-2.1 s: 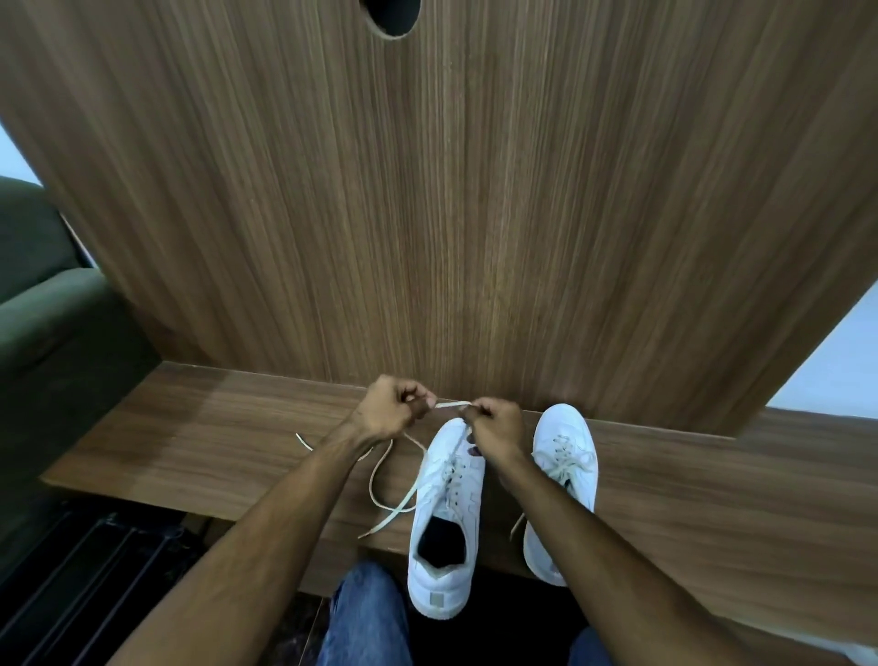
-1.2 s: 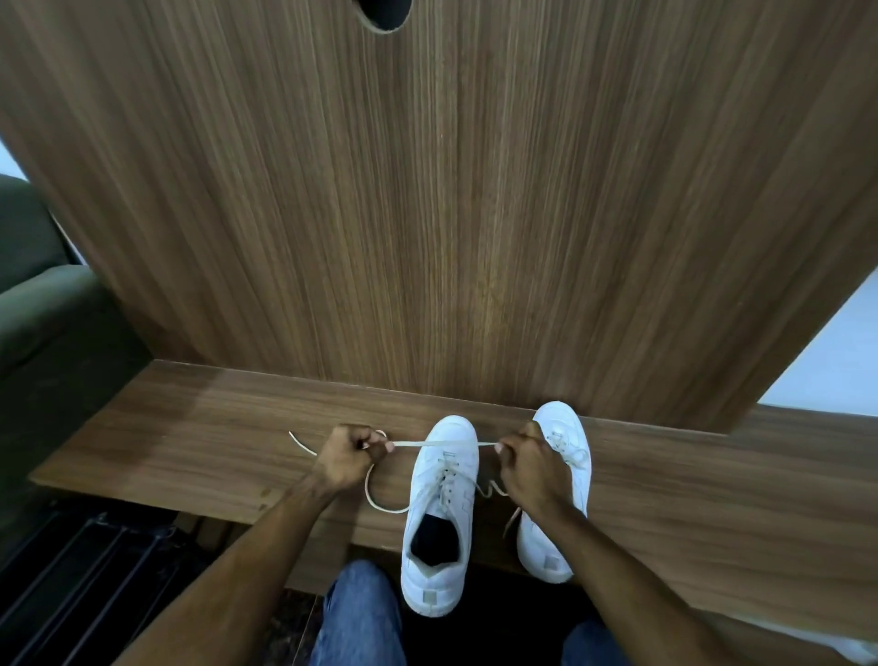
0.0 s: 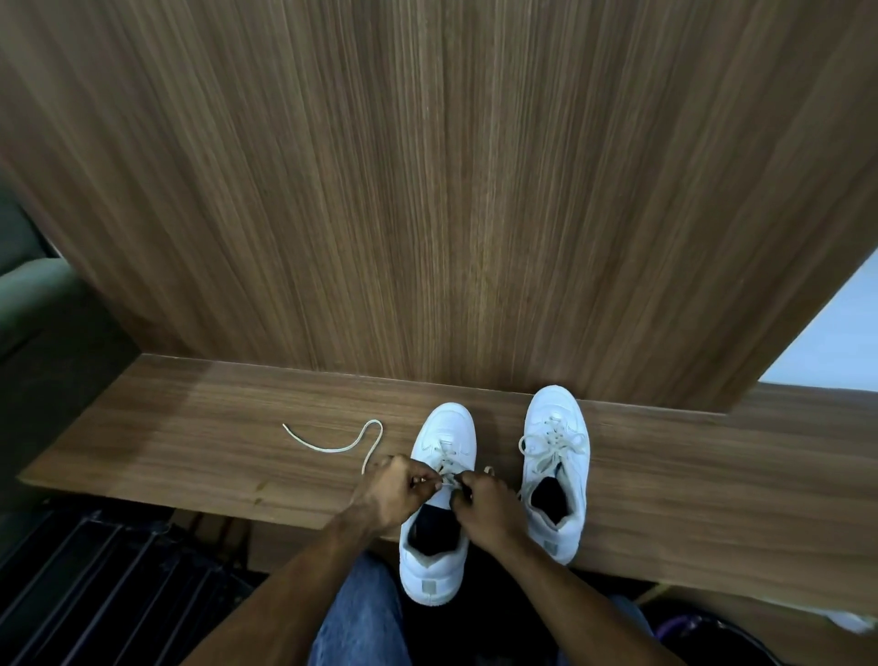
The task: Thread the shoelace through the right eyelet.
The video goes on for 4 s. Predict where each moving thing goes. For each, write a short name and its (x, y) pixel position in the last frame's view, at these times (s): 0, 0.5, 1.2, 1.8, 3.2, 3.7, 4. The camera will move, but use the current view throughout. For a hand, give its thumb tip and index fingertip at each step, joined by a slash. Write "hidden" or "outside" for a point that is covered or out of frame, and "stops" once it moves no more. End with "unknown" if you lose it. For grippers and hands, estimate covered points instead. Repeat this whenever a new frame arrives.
white shoelace: (442, 478) (453, 474) (452, 473) (482, 440) (446, 471) (442, 474) (462, 468)
left hand: (439, 481)/(442, 481) (443, 476)/(442, 471) (443, 475)/(438, 474) (440, 482)/(429, 480) stops
right hand: (458, 489)/(457, 489) (469, 489)/(462, 487) (462, 476)/(455, 482) (556, 369)/(545, 364) (468, 474)/(467, 480) (463, 492)/(457, 489) (514, 449)/(508, 447)

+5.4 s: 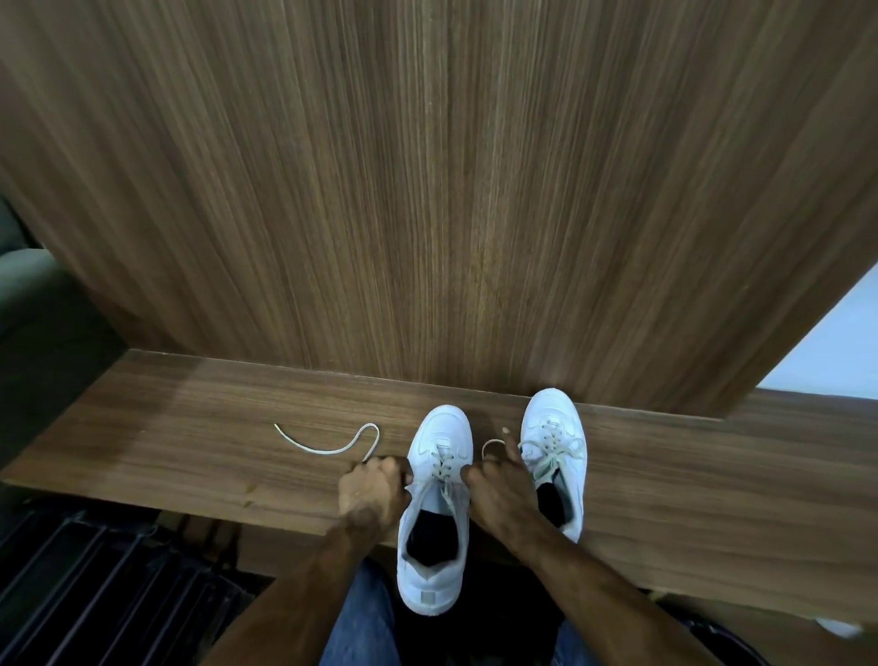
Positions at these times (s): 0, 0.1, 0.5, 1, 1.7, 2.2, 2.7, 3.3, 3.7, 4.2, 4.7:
white shoelace: (443, 471) (443, 471) (461, 466) (474, 452) (458, 473) (443, 479) (445, 477) (427, 485) (423, 488) (392, 446) (400, 480)
left hand: (408, 472)/(399, 468) (404, 470)/(392, 468) (441, 464)/(449, 462) (441, 462)/(448, 475) (421, 485)/(423, 495) (438, 479)/(440, 492) (446, 486)/(440, 484) (411, 481)/(406, 506) (418, 483)/(421, 490) (314, 383)/(335, 382) (426, 481)/(416, 500)
right hand: (481, 486)/(478, 489) (482, 485)/(479, 487) (491, 443)/(475, 428) (527, 415)/(521, 399) (516, 471)/(508, 476) (463, 481)/(450, 479) (462, 476)/(450, 475) (437, 480)/(435, 481) (433, 491)/(431, 494) (441, 506)/(457, 499) (442, 507)/(456, 505)

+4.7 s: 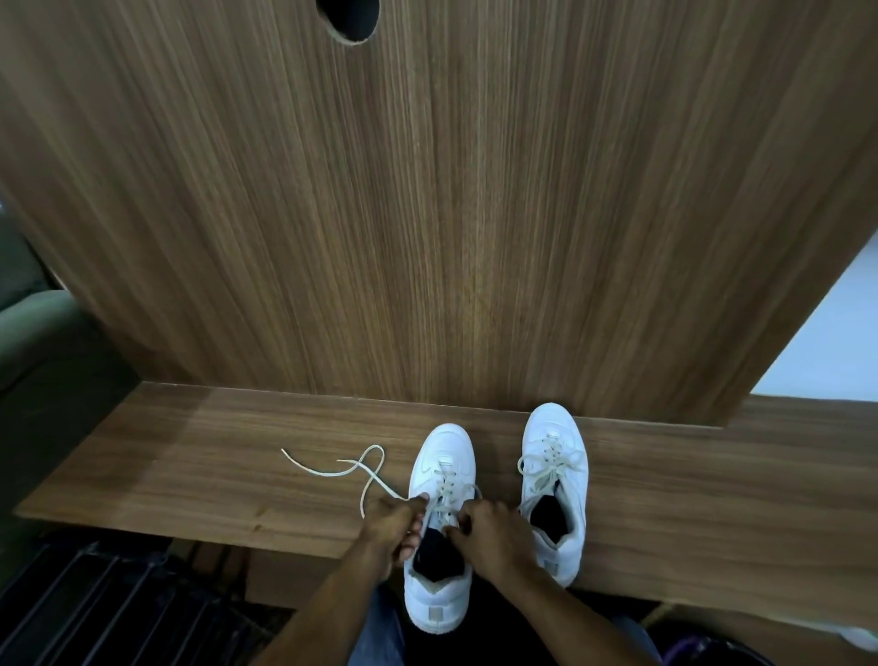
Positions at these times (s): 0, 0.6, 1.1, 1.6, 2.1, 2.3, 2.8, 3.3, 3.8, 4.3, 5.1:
white shoelace: (403, 497) (395, 475) (414, 494) (397, 506) (414, 513) (414, 515) (422, 459) (421, 445) (428, 448) (410, 462) (446, 502)
left hand: (429, 498)/(419, 516) (375, 440)/(380, 447) (407, 514)/(426, 514) (374, 508)/(375, 508) (403, 525)/(419, 530) (406, 518)/(406, 527) (420, 417)/(423, 410) (393, 440)/(397, 444) (371, 449)/(368, 462) (374, 425)/(369, 426) (441, 515)/(441, 508)
right hand: (444, 522)/(459, 520) (447, 523)/(461, 523) (447, 521)/(463, 519) (448, 525)/(460, 522) (452, 524)/(464, 522) (452, 523)/(463, 523) (412, 437)/(420, 443) (470, 449)/(471, 423) (499, 444)/(492, 451) (451, 502)/(458, 470) (464, 509)/(461, 512)

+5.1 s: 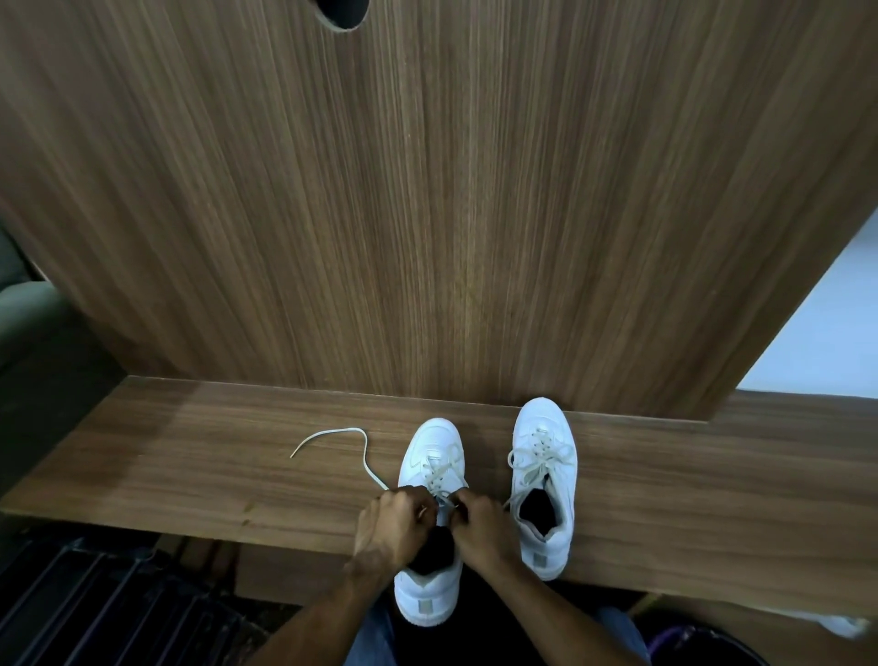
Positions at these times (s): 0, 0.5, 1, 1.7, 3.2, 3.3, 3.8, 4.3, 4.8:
white shoelace: (436, 496) (441, 495) (470, 465) (436, 481) (434, 490) (436, 479) (447, 466) (453, 443) (433, 421)
left hand: (432, 509)/(432, 502) (431, 498)/(432, 499) (426, 524)/(413, 487) (426, 509)/(421, 511) (409, 456)/(408, 474) (421, 432)/(429, 450) (477, 394)/(457, 440) (469, 384)/(458, 428) (413, 280)/(419, 297)
right hand: (454, 502)/(452, 506) (454, 500)/(452, 509) (541, 394)/(532, 390) (478, 450)/(468, 456) (477, 459)/(462, 451) (460, 434)/(444, 425) (451, 443)/(444, 470) (464, 407)/(459, 428) (436, 410)/(427, 417)

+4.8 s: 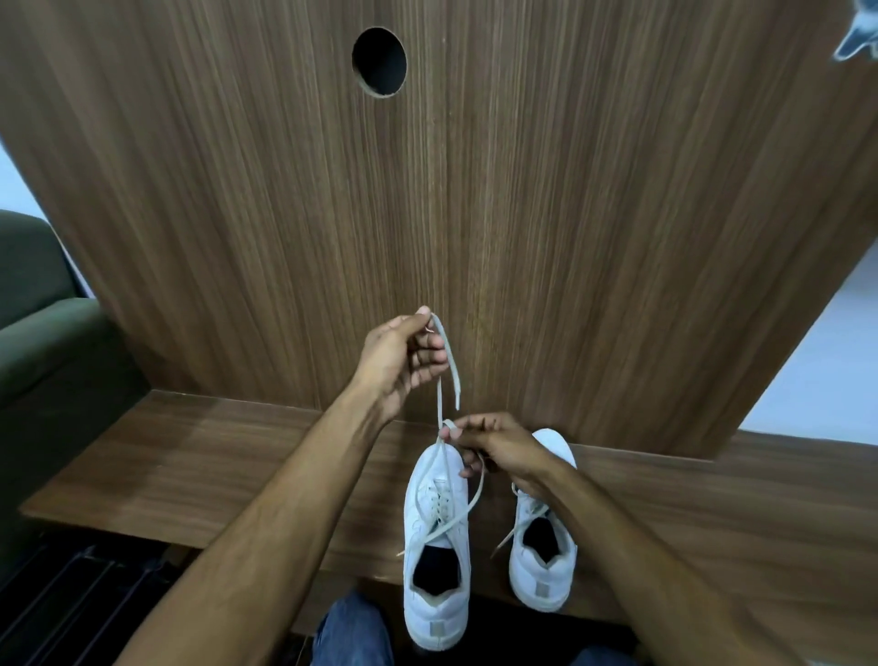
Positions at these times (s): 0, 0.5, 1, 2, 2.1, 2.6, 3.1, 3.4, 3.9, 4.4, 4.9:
white shoelace: (443, 439) (446, 441) (476, 484) (438, 508) (442, 509) (434, 504) (439, 513) (438, 519) (438, 505) (445, 511) (444, 470)
left hand: (431, 308)/(436, 324) (435, 365)/(431, 344) (467, 461)/(478, 445) (409, 520)/(423, 497) (423, 523)/(438, 512) (384, 513)/(392, 507) (418, 523)/(423, 526) (383, 517)/(376, 518) (392, 446)/(401, 453) (418, 472)/(431, 476) (477, 504)/(467, 474)
right hand: (446, 431)/(437, 437) (443, 426)/(435, 443) (470, 442)/(469, 463) (495, 514)/(484, 499) (473, 521)/(466, 510) (478, 511)/(464, 504) (470, 512)/(459, 513) (529, 558)/(525, 541) (472, 471)/(474, 485) (472, 445)/(478, 462) (445, 410)/(441, 420)

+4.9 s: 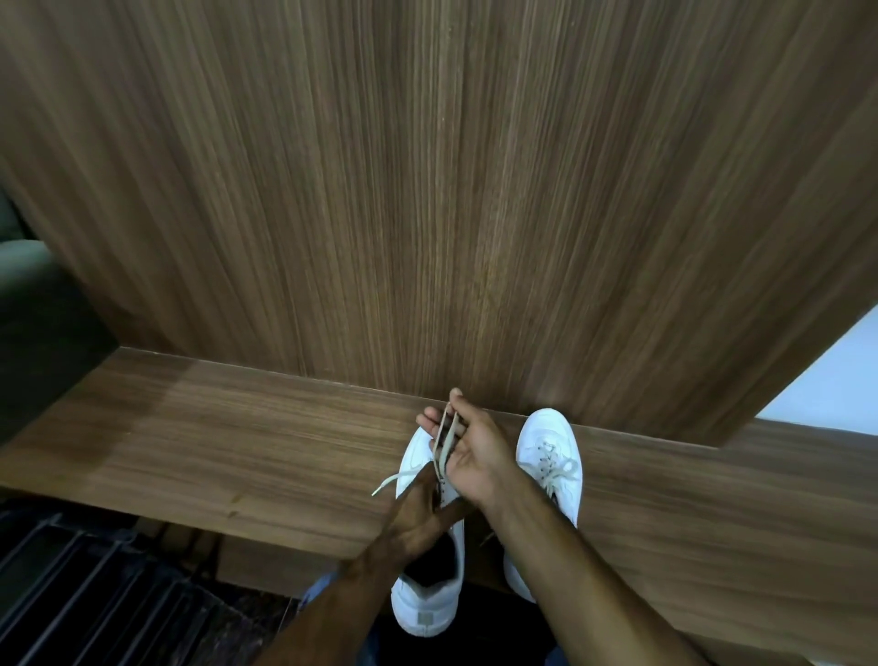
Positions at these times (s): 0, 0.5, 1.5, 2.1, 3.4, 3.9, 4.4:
white shoelace: (442, 460) (442, 454) (436, 503) (434, 509) (436, 498) (436, 491) (435, 501)
left hand: (476, 498)/(465, 461) (447, 460)/(464, 486) (435, 464)/(457, 489) (429, 516)/(428, 515) (433, 502)/(427, 502) (415, 482)/(406, 501) (405, 494)/(393, 491)
right hand: (445, 394)/(440, 406) (465, 442)/(451, 423) (427, 521)/(428, 490) (440, 508)/(438, 519) (451, 514)/(436, 510) (466, 499)/(459, 491) (502, 544)/(500, 527)

